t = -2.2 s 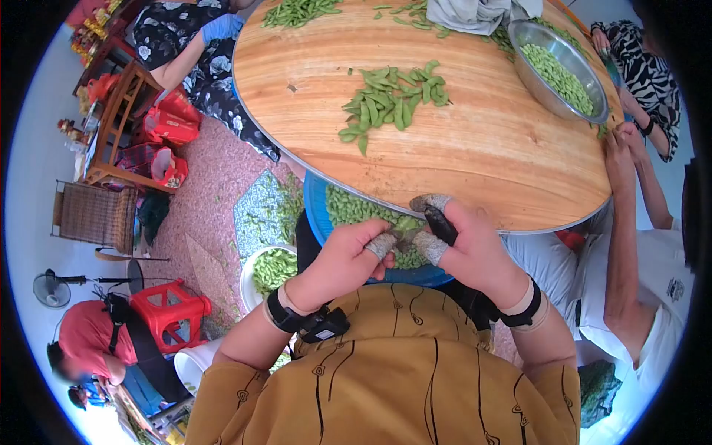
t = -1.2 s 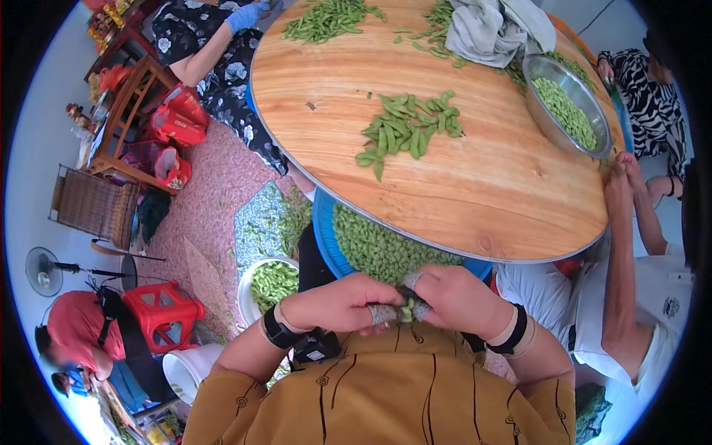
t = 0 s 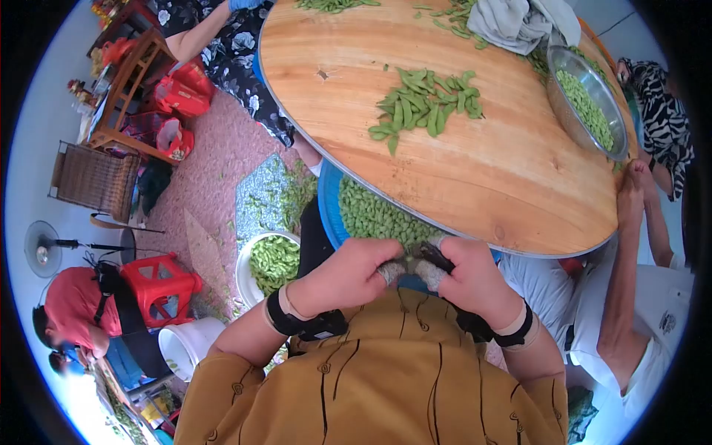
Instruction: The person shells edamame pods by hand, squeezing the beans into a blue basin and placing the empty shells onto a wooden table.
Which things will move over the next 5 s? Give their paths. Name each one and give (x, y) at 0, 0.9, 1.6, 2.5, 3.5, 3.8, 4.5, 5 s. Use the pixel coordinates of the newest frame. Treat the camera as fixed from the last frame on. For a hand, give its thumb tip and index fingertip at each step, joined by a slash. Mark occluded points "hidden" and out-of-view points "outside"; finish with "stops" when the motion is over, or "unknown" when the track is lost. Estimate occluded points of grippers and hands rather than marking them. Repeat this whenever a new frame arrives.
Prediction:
small black pod cutter: (435, 257) (416, 115) (465, 205) (450, 231) (442, 258) (428, 259) (441, 265) (407, 128)
green edamame pod: hidden hidden (437, 196) (430, 226) (415, 277) (397, 253) (413, 284) hidden
left hand: (387, 269)/(398, 264) (344, 263)/(347, 246) (425, 221)/(434, 217) (415, 240)/(413, 229) (393, 285)/(408, 289) (373, 264)/(376, 271) (398, 292)/(399, 294) (330, 267)/(326, 255)
right hand: (427, 272)/(436, 260) (411, 127)/(424, 123) (466, 226)/(449, 208) (448, 245)/(434, 238) (433, 272)/(444, 258) (424, 268)/(430, 254) (419, 289)/(425, 274) (402, 142)/(413, 132)

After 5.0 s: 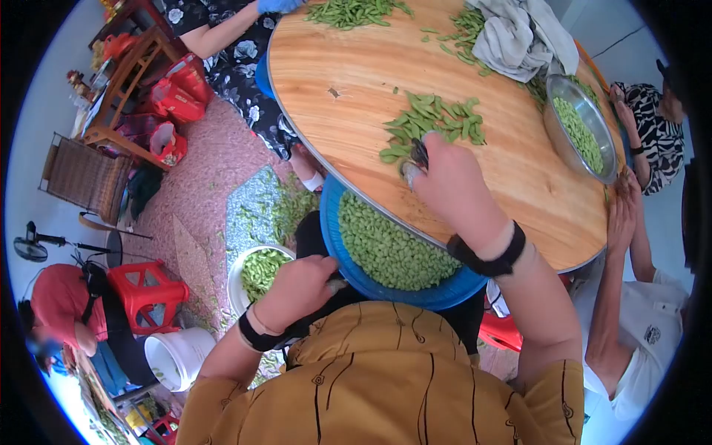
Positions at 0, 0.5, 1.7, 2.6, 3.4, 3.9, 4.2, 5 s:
small black pod cutter: (419, 154) (433, 220) (459, 252) (467, 247) (456, 263) (446, 228) (396, 157) (441, 245)
green edamame pod: hidden (401, 196) (436, 251) (436, 258) (431, 258) hidden hidden hidden
green edamame pod: hidden (390, 159) (390, 159) (390, 159) (390, 159) (390, 159) (395, 174) (414, 233)
left hand: (336, 284)/(332, 272) (409, 212)/(419, 219) (421, 263)/(430, 244) (405, 278)/(429, 270) (411, 281)/(418, 241) (299, 287)/(312, 274) (296, 293)/(304, 276) (402, 252)/(415, 250)
right hand: (414, 167)/(425, 157) (426, 231)/(437, 209) (455, 267)/(439, 253) (458, 259)/(466, 241) (446, 279)/(444, 267) (436, 245)/(444, 233) (392, 171)/(402, 164) (446, 262)/(430, 241)

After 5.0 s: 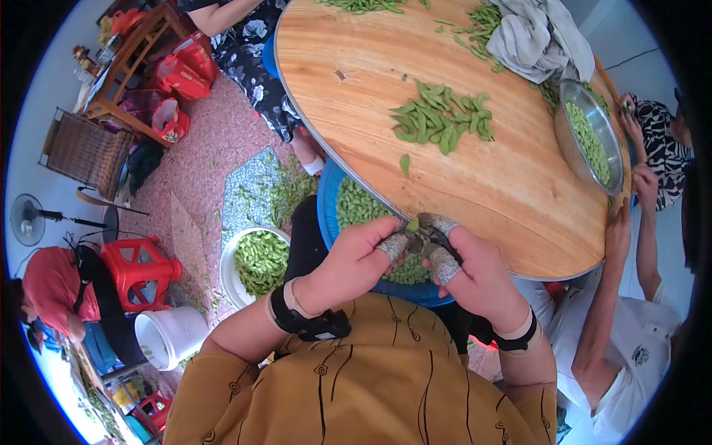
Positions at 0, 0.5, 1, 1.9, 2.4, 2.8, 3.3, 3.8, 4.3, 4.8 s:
small black pod cutter: (441, 240) (445, 243) (448, 244) (447, 251) (405, 147) (429, 223) (462, 143) (490, 232) (471, 241) (459, 248)
green edamame pod: (413, 226) (421, 232) (421, 232) (421, 245) hidden hidden hidden hidden hidden hidden
green edamame pod: (405, 165) (405, 165) (405, 165) (405, 165) (401, 195) (397, 222) hidden hidden hidden hidden
green edamame pod: hidden hidden hidden hidden hidden hidden hidden (460, 239) (449, 226) (440, 244)
left hand: (399, 244)/(413, 243) (409, 250)/(416, 245) (405, 250)/(416, 242) (402, 245)/(415, 244) (291, 270)/(285, 265) (381, 230)/(400, 232) (282, 263)/(280, 245) (420, 248)/(446, 221) (427, 249)/(444, 249) (424, 267)/(428, 267)
right hand: (444, 259)/(429, 236) (440, 256)/(429, 254) (443, 256)/(432, 257) (431, 267)/(433, 244) (411, 164)/(417, 153) (411, 232)/(420, 217) (459, 156)/(470, 152) (471, 251)/(468, 241) (467, 266)/(453, 229) (455, 263)/(436, 246)

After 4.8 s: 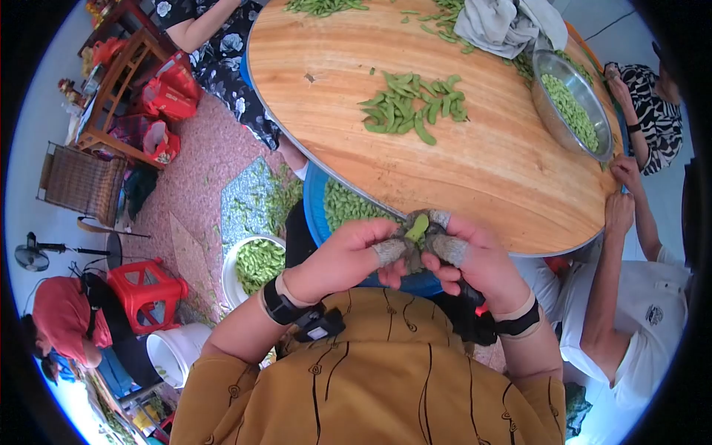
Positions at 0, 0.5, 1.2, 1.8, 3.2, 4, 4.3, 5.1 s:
small black pod cutter: (436, 230) (435, 229) (424, 241) (431, 234) (448, 212) (439, 222) (444, 225) (427, 236)
green edamame pod: (417, 228) (410, 223) (395, 232) hidden hidden hidden hidden hidden
green edamame pod: (424, 132) (424, 132) (424, 132) (424, 132) (423, 202) (417, 218) (412, 221) (392, 239)
left hand: (403, 253)/(408, 253) (396, 240)/(402, 243) (371, 245)/(379, 242) (329, 267)/(325, 260) (394, 227)/(416, 213) (393, 240)/(409, 220) (398, 232)/(414, 237) (365, 255)/(374, 258)
right hand: (434, 245)/(413, 230) (433, 248)/(417, 227) (425, 260)/(432, 246) (423, 245)/(433, 235) (453, 236)/(431, 209) (436, 235)/(424, 231) (440, 236)/(428, 227) (422, 247)/(424, 215)

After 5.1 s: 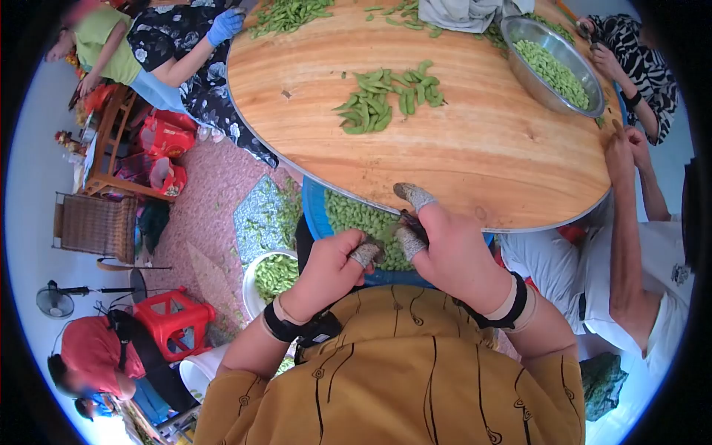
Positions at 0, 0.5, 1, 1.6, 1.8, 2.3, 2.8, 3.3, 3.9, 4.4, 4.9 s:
small black pod cutter: (414, 226) (419, 230) (451, 163) (427, 113) (452, 120) (452, 189) (438, 211) (426, 224) (435, 227) (426, 216) (426, 221)
green edamame pod: (385, 235) (396, 262) hidden hidden hidden hidden hidden hidden hidden hidden hidden
green edamame pod: hidden hidden hidden hidden hidden (408, 177) (420, 199) (411, 215) (407, 213) (400, 216) (400, 227)
left hand: (361, 254)/(370, 255) (383, 248)/(388, 259) (298, 270)/(286, 264) (348, 262)/(340, 249) (375, 232)/(378, 219) (398, 195)/(408, 201) (400, 222)/(413, 216) (397, 229)/(410, 232) (383, 222)/(401, 221) (379, 226)/(397, 221) (393, 234)/(404, 239)
right hand: (412, 238)/(407, 206) (400, 254)/(395, 240) (439, 177)/(442, 165) (425, 125)/(429, 118) (439, 136)/(443, 130) (442, 210)/(435, 185) (440, 235)/(417, 196) (429, 237)/(406, 220) (415, 245)/(415, 230) (408, 232)/(403, 225) (414, 242)/(411, 222)

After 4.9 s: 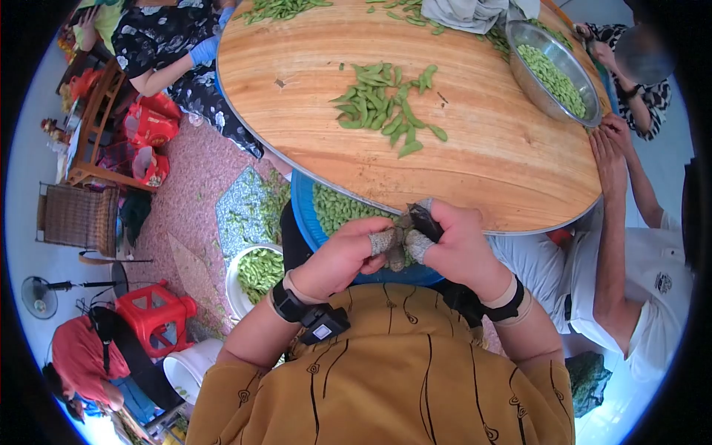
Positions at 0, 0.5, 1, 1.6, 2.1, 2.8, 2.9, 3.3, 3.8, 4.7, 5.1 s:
small black pod cutter: (425, 222) (434, 156) (440, 187) (436, 224) (425, 243) (428, 233) (429, 231) (432, 223) (427, 214) (434, 222) (440, 201)
green edamame pod: (411, 149) (411, 149) (407, 209) (404, 216) (401, 250) (401, 235) (404, 226) (399, 220) (402, 227) (399, 235) hidden
left hand: (392, 235)/(402, 240) (282, 269)/(273, 261) (383, 218)/(391, 199) (393, 236)/(412, 237) (386, 248)/(419, 266) (387, 248)/(389, 232) (383, 247)/(388, 230) (393, 240)/(401, 239) (381, 250)/(393, 230) (377, 245)/(399, 235) (288, 268)/(295, 254)
right hand: (413, 244)/(410, 224) (428, 170)/(431, 155) (419, 205)/(414, 202) (433, 247)/(419, 226) (427, 253)/(402, 240) (424, 249)/(409, 235) (422, 245)/(409, 232) (437, 247)/(416, 228) (420, 233)/(415, 232) (416, 240)/(419, 226) (434, 211)/(439, 200)

